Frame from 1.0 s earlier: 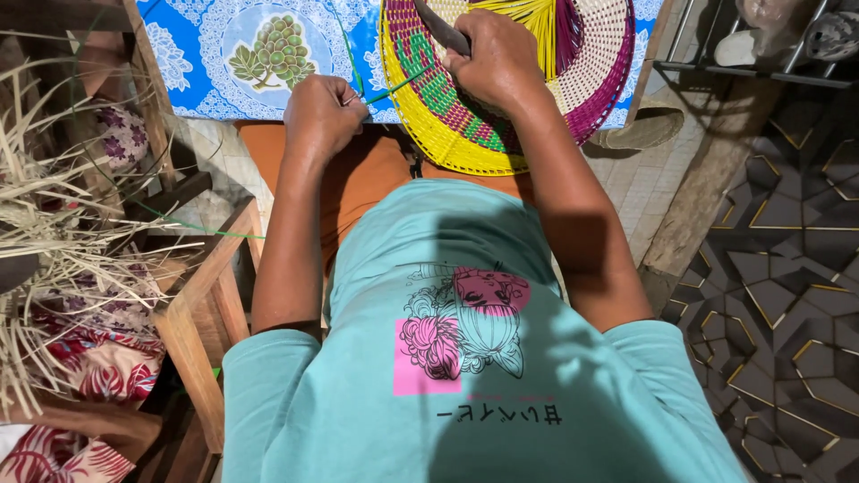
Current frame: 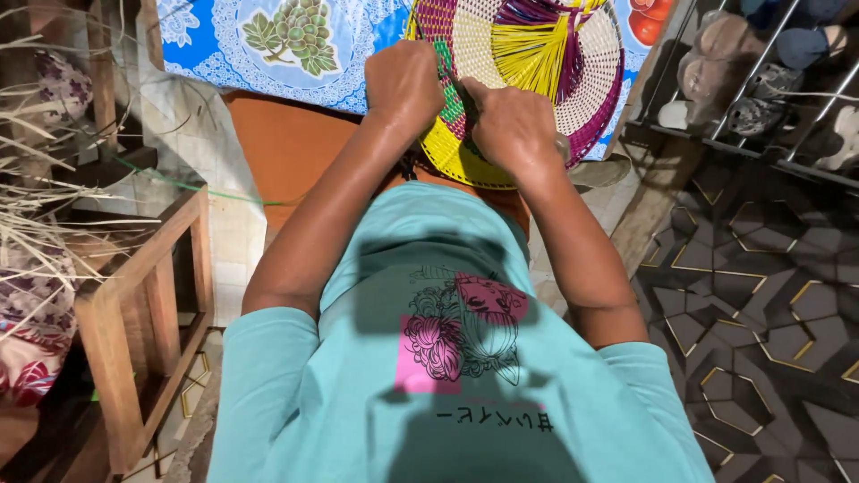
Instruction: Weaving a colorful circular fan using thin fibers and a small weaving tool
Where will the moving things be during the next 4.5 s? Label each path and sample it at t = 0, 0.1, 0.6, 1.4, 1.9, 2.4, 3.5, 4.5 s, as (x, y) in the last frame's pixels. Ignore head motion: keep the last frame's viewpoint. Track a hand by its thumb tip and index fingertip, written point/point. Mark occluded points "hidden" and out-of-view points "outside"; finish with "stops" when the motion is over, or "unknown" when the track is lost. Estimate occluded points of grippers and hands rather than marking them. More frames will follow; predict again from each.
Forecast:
small dark weaving knife: hidden hidden (529, 134) (511, 97) (548, 33) (540, 30) (539, 21) (518, 23)
long thin green fiber strand: (235, 196) (235, 203) (456, 70) (454, 123) (478, 54) (474, 52) (477, 50) (469, 52)
left hand: (419, 82)/(421, 90) (427, 76)/(421, 86) (442, 82)/(443, 99) (431, 124)/(414, 120) (416, 61)/(416, 59) (417, 70)/(432, 63) stops
right hand: (495, 114)/(464, 81) (494, 115)/(464, 80) (477, 104)/(471, 96) (486, 97)/(502, 118) (526, 40)/(544, 61) (522, 37)/(543, 60) (512, 31)/(554, 51) (491, 36)/(540, 48)

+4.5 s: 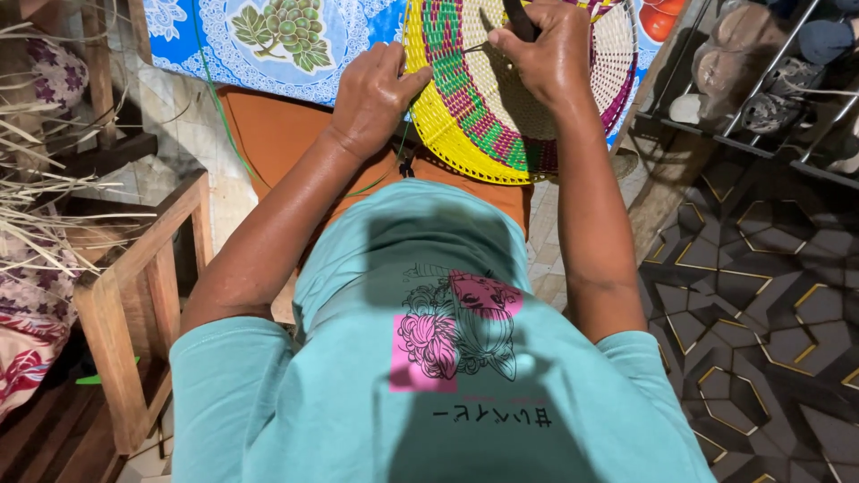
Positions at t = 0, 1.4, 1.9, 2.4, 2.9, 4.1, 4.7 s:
colorful circular woven fan: (521, 67) (550, 46) (542, 46) (544, 46) (541, 51) (533, 54) (530, 52)
small dark weaving knife: (519, 20) (497, 29) (491, 29) stops
long thin green fiber strand: (467, 50) (423, 69) (384, 88) (404, 71) (441, 65) (448, 61) (436, 67)
left hand: (414, 70)/(425, 66) (387, 114)/(377, 90) (281, 139)/(277, 121) (296, 65)/(272, 58) (403, 66)/(390, 89) (432, 63)/(411, 81) (406, 86)/(370, 80)
right hand: (491, 33)/(541, 48) (483, 55)/(492, 42) (481, 48)/(492, 42) (450, 51)/(490, 55) (480, 45)/(498, 61) (473, 46)/(490, 53) (474, 48)/(493, 53)

